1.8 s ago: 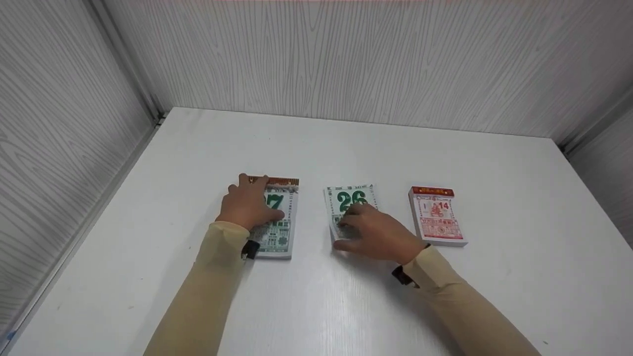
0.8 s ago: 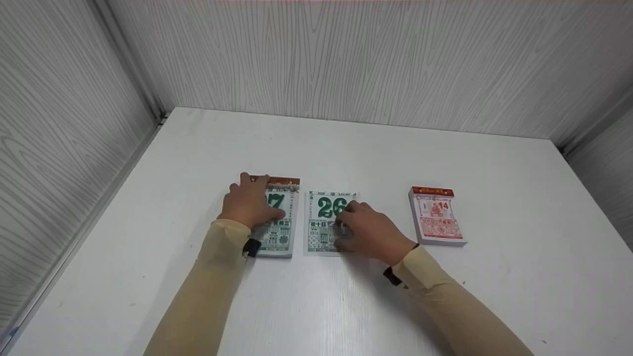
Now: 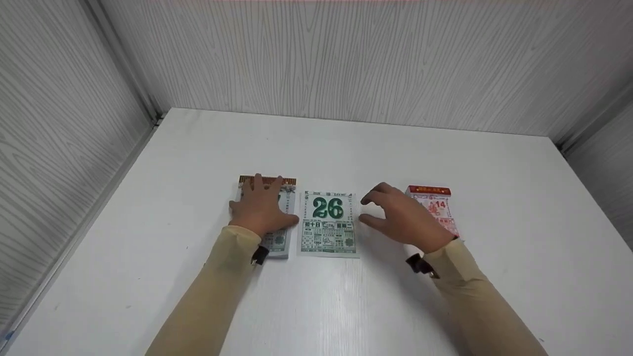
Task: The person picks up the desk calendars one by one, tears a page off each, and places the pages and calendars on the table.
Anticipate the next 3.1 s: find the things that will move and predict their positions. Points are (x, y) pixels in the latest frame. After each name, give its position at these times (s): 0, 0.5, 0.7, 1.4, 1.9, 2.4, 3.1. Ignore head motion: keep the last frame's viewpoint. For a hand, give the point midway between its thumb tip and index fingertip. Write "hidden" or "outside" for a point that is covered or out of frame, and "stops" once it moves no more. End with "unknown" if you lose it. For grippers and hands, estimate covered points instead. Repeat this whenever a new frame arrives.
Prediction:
small red tear-off calendar: (435, 210) (435, 210) (435, 210) (433, 212) (433, 213) (430, 210) (411, 195)
red calendar page numbered 14: (438, 211) (438, 211) (438, 211) (435, 216) (434, 216) (432, 212) (414, 197)
right hand: (357, 208) (412, 187) (427, 185) (432, 201) (433, 203) (433, 191) (419, 167)

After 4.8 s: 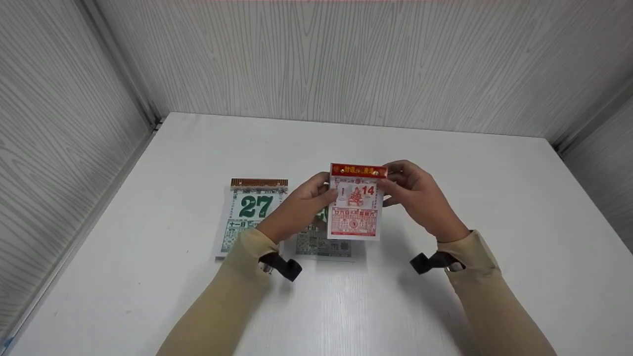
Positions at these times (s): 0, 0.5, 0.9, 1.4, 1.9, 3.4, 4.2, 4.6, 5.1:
small red tear-off calendar: (356, 202) (350, 198) (353, 200) (352, 202) (347, 199) stops
red calendar page numbered 14: (355, 208) (349, 204) (349, 204) (348, 204) (346, 201) (342, 195) (344, 194) (339, 190) (346, 194)
left hand: (338, 179) (328, 170) (332, 164) (330, 165) (322, 160) (318, 168) (324, 168) stops
right hand: (374, 170) (352, 203) (341, 223) (341, 226) (343, 225) (345, 208) (344, 211) (337, 203) (336, 190)

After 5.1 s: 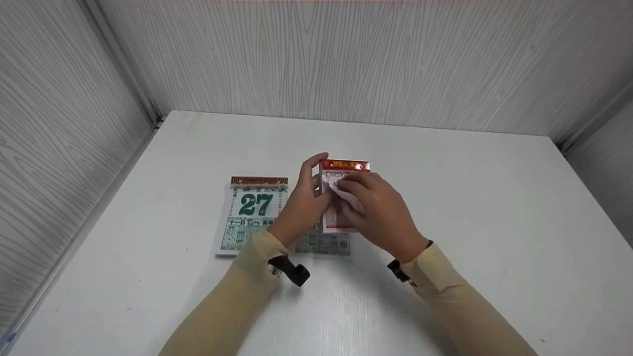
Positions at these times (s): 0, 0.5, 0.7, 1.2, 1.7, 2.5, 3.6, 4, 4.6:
small red tear-off calendar: (344, 196) (352, 196) (354, 199) (357, 203) (361, 204) (361, 208) stops
red calendar page numbered 14: (345, 193) (351, 182) (350, 185) (354, 186) (354, 185) (356, 187) (368, 188) stops
left hand: (327, 165) (334, 162) (337, 166) (341, 171) (344, 172) (344, 176) stops
right hand: (335, 189) (350, 183) (347, 186) (352, 186) (356, 181) (358, 180) (367, 174) stops

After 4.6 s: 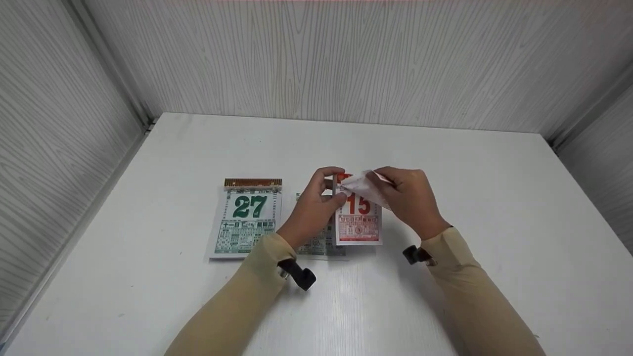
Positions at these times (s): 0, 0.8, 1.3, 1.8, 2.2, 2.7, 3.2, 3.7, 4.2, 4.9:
small red tear-off calendar: (358, 210) (358, 212) (358, 212) (359, 213) (358, 213) (357, 211) (344, 199) (338, 189) (336, 185) (376, 220)
red calendar page numbered 14: (365, 188) (367, 188) (369, 188) (368, 187) (368, 189) (382, 183) (408, 172) (427, 178) (423, 181) (419, 183)
left hand: (342, 178) (342, 180) (341, 179) (344, 179) (342, 177) (338, 175) (324, 166) (318, 158) (312, 160) (352, 193)
right hand: (364, 173) (365, 173) (368, 174) (366, 173) (367, 175) (382, 162) (411, 151) (427, 160) (424, 163) (419, 166)

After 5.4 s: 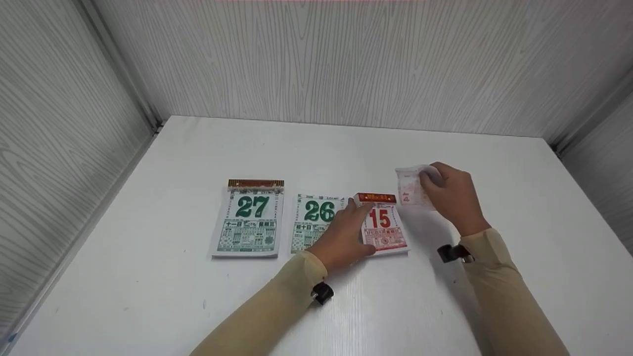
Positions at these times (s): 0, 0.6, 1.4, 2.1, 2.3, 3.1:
red calendar page numbered 14: (416, 187) (415, 191) (432, 182) (422, 220) (423, 221) (423, 228)
left hand: (370, 221) (378, 247) (374, 241) stops
right hand: (415, 170) (414, 173) (429, 169) (405, 206) (405, 208) (406, 221)

